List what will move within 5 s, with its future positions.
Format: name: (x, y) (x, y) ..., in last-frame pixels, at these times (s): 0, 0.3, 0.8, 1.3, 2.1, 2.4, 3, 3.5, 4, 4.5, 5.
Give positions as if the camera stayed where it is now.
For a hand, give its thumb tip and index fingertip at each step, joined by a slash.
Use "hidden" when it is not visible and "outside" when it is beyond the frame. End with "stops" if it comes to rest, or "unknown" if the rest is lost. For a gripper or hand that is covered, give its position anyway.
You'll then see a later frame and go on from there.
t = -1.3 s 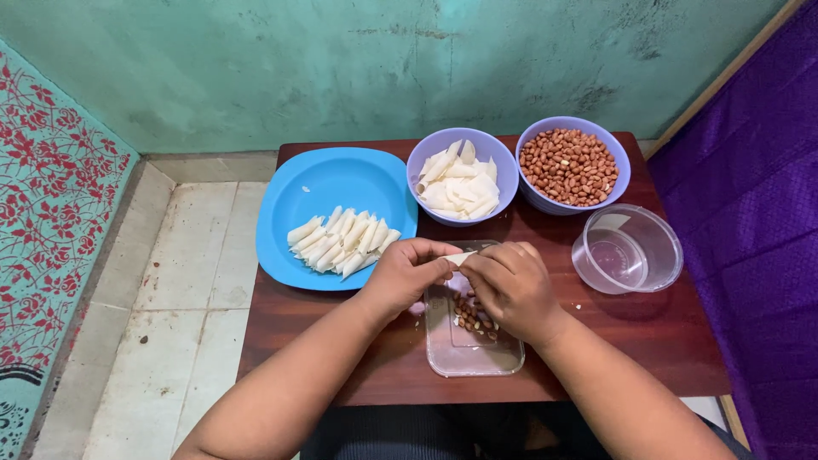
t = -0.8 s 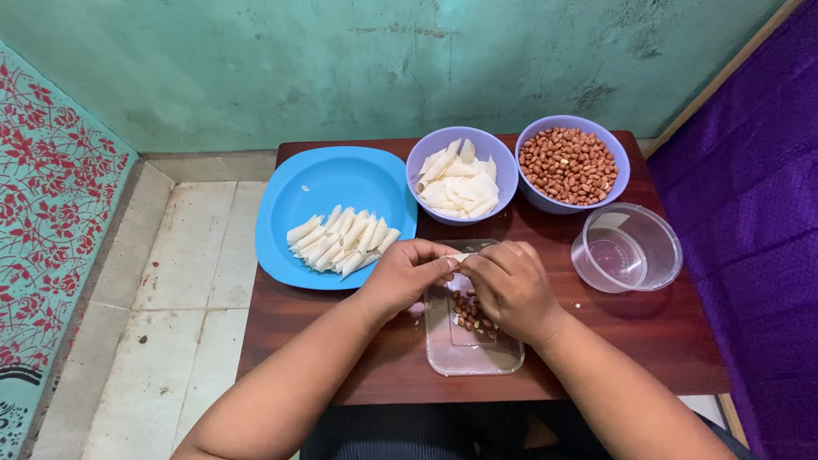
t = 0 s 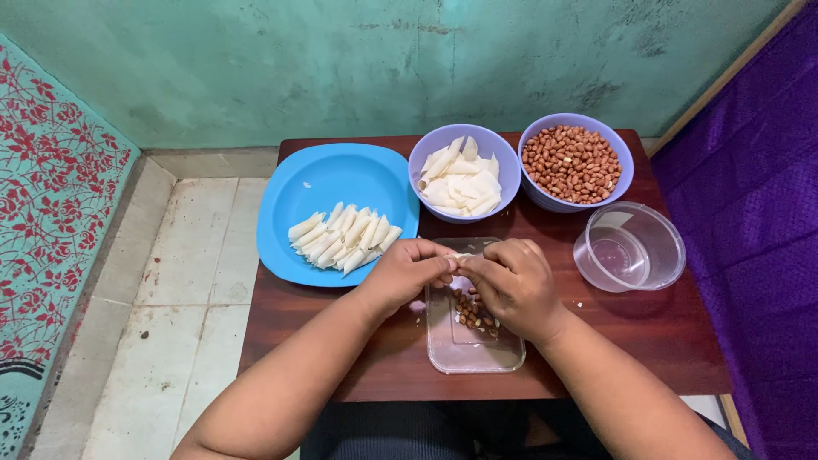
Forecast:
small white rolled wrapper: (458, 257) (457, 258) (458, 257) (457, 258) (456, 259) (456, 260) (455, 259) (461, 267) (469, 258) (462, 262) (360, 209)
left hand: (454, 265)/(461, 257) (453, 265)/(460, 259) (455, 266)/(462, 263) (456, 268)/(464, 259) (455, 266)/(463, 262) (460, 273)/(467, 258) (463, 270)/(468, 260) (469, 279)/(470, 262) (465, 267)/(467, 253) (460, 277)/(463, 259) (360, 217)/(358, 204)
right hand: (467, 266)/(469, 266) (463, 270)/(466, 266) (462, 271)/(466, 265) (461, 269)/(465, 261) (465, 270)/(466, 266) (466, 266)/(467, 262) (468, 266)/(467, 263) (471, 270)/(471, 265) (475, 261)/(479, 249) (465, 269)/(469, 265) (464, 269)/(468, 265)

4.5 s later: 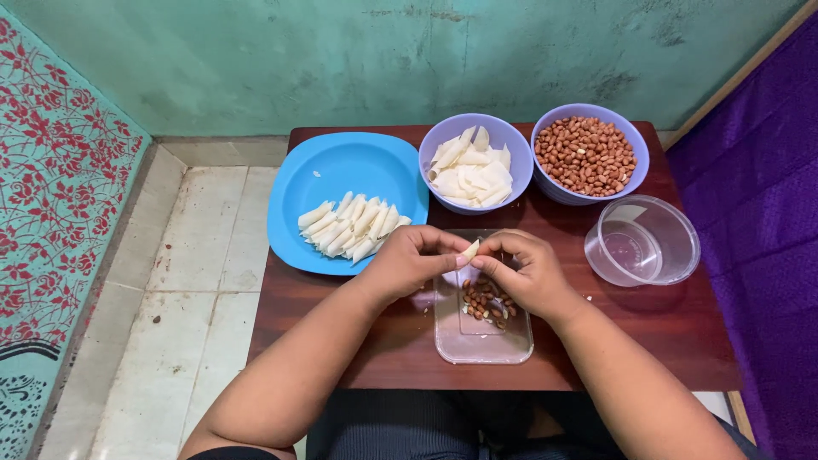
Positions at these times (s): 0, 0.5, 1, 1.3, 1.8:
small white rolled wrapper: (469, 252) (368, 197) (339, 202) hidden hidden
left hand: (467, 267)/(471, 249) (368, 205)/(367, 192) (333, 212)/(336, 201) (323, 222)/(329, 220) (383, 230)/(387, 220)

